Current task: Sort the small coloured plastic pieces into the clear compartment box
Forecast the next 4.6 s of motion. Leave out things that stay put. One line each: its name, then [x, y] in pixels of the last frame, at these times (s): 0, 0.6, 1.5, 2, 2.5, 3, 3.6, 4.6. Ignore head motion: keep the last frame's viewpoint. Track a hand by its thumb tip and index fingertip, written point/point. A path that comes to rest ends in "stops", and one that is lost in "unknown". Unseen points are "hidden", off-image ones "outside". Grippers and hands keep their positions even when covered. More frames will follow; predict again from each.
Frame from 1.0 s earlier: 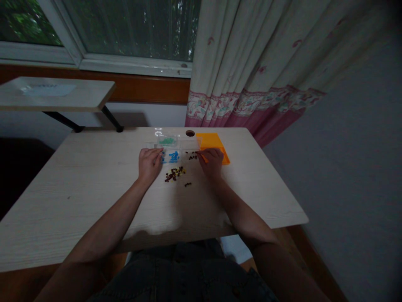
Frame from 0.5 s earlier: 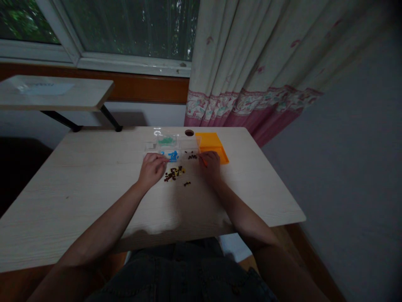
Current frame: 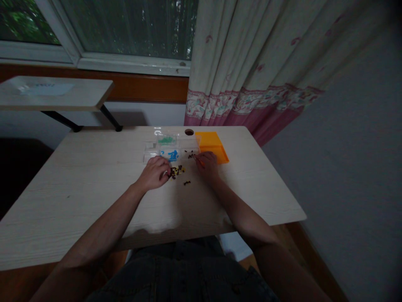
orange plastic tweezers: [200, 164] [200, 164] [182, 169] [182, 170] [182, 167] [205, 158] [203, 159] [198, 163]
right hand: [196, 159]/[194, 158] [194, 159]/[192, 158] [178, 177]/[176, 174] [178, 178]/[177, 175] [180, 174]/[179, 174] [201, 155]/[201, 155] [199, 155]/[198, 154] [193, 160]/[192, 158]

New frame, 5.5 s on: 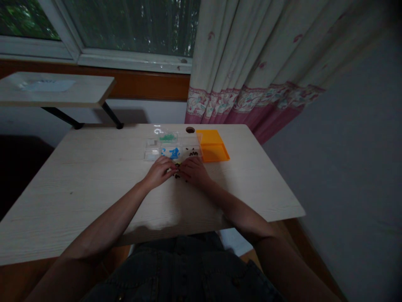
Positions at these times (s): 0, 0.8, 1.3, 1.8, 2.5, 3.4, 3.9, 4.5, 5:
orange plastic tweezers: [182, 168] [184, 167] [201, 157] [202, 157] [201, 159] [184, 166] [184, 166] [204, 157] [204, 158]
left hand: [178, 171]/[175, 171] [177, 171]/[177, 173] [173, 165]/[176, 162] [172, 166]/[176, 164] [174, 176]/[174, 172] [177, 169]/[175, 171] [175, 167]/[174, 169] [169, 160]/[170, 163] [173, 165]/[173, 163]
right hand: [179, 173]/[178, 170] [180, 174]/[179, 173] [195, 154]/[195, 154] [199, 154]/[197, 151] [197, 155]/[195, 152] [181, 172]/[177, 169] [179, 173]/[178, 172] [200, 153]/[200, 152] [200, 153]/[198, 153]

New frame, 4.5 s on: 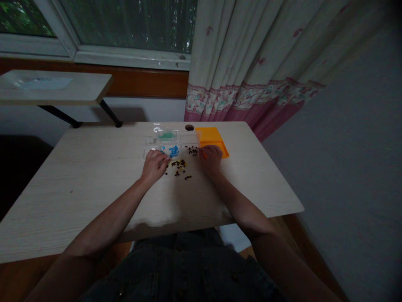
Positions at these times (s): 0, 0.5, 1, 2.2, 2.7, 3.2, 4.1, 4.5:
orange plastic tweezers: [203, 154] [203, 155] [202, 156] [202, 156] [202, 156] [191, 163] [187, 165] [186, 165]
left hand: [168, 158]/[169, 161] [172, 163]/[172, 161] [170, 166]/[173, 163] [171, 167]/[170, 164] [172, 165]/[171, 164] [175, 167]/[175, 167] stops
right hand: [200, 150]/[199, 150] [199, 151]/[197, 151] [198, 152]/[197, 151] [197, 152]/[196, 152] [197, 152]/[195, 152] [186, 161]/[184, 161] [182, 163]/[180, 162] [182, 164]/[180, 163]

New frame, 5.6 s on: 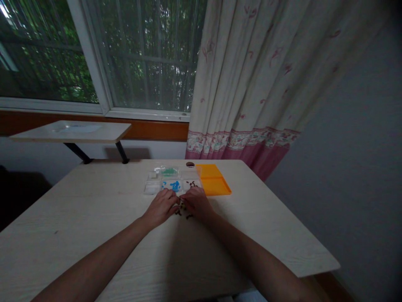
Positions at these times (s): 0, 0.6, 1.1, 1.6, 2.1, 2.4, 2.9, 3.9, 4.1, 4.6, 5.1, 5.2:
orange plastic tweezers: [187, 200] [189, 200] [189, 199] [186, 205] [207, 188] [206, 188] [205, 187] [200, 189] [199, 190] [198, 189] [185, 199] [186, 199]
left hand: [179, 206]/[178, 205] [177, 202]/[176, 203] [174, 194]/[174, 196] [178, 199]/[178, 197] [172, 193]/[176, 194] [171, 193]/[175, 193] [167, 193]/[173, 190] [176, 204]/[175, 199] [176, 205]/[175, 199] [177, 201]/[177, 201] stops
right hand: [183, 201]/[181, 200] [184, 198]/[182, 197] [182, 200]/[179, 197] [178, 206]/[179, 203] [199, 184]/[198, 184] [200, 184]/[200, 184] [201, 184]/[199, 183] [196, 187]/[195, 187] [195, 187]/[193, 187] [194, 188]/[192, 188] [178, 206]/[177, 200] [179, 205]/[179, 200]

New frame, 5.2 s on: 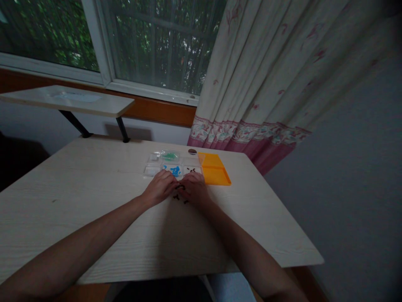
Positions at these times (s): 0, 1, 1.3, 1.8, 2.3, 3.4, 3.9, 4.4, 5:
orange plastic tweezers: [185, 185] [198, 176] [203, 176] [208, 173] [205, 175] [205, 179] [185, 190] [184, 190] [195, 180]
left hand: [177, 184]/[175, 185] [169, 177]/[173, 180] [169, 180]/[170, 182] [169, 178]/[169, 180] [165, 181]/[171, 180] [168, 188]/[168, 187] [177, 189]/[174, 191] stops
right hand: [177, 190]/[178, 185] [194, 174]/[194, 175] [198, 172]/[198, 173] [208, 170]/[204, 165] [203, 173]/[199, 169] [201, 176]/[195, 173] [176, 193]/[178, 191] [179, 193]/[179, 193] [190, 178]/[189, 179]

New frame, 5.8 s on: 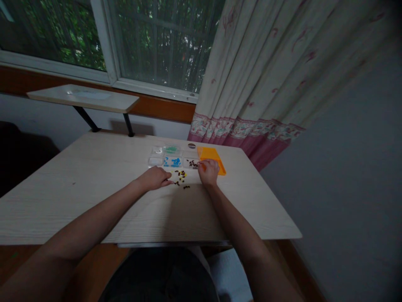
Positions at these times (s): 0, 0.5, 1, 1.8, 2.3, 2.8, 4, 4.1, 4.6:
orange plastic tweezers: [203, 167] [204, 167] [204, 167] [203, 167] [184, 173] [183, 177] [204, 166] [204, 166] [202, 168]
left hand: [172, 183]/[166, 181] [170, 178]/[164, 179] [174, 167]/[170, 175] [172, 162]/[171, 169] [174, 167]/[173, 172] [177, 174]/[174, 180] [174, 168]/[175, 174] [176, 171]/[175, 175] [176, 186]/[178, 183]
right hand: [199, 164]/[199, 163] [200, 163]/[200, 163] [200, 163]/[199, 162] [200, 163]/[198, 161] [180, 176]/[177, 171] [179, 178]/[179, 179] [202, 163]/[200, 160] [201, 163]/[199, 160] [198, 164]/[197, 162]

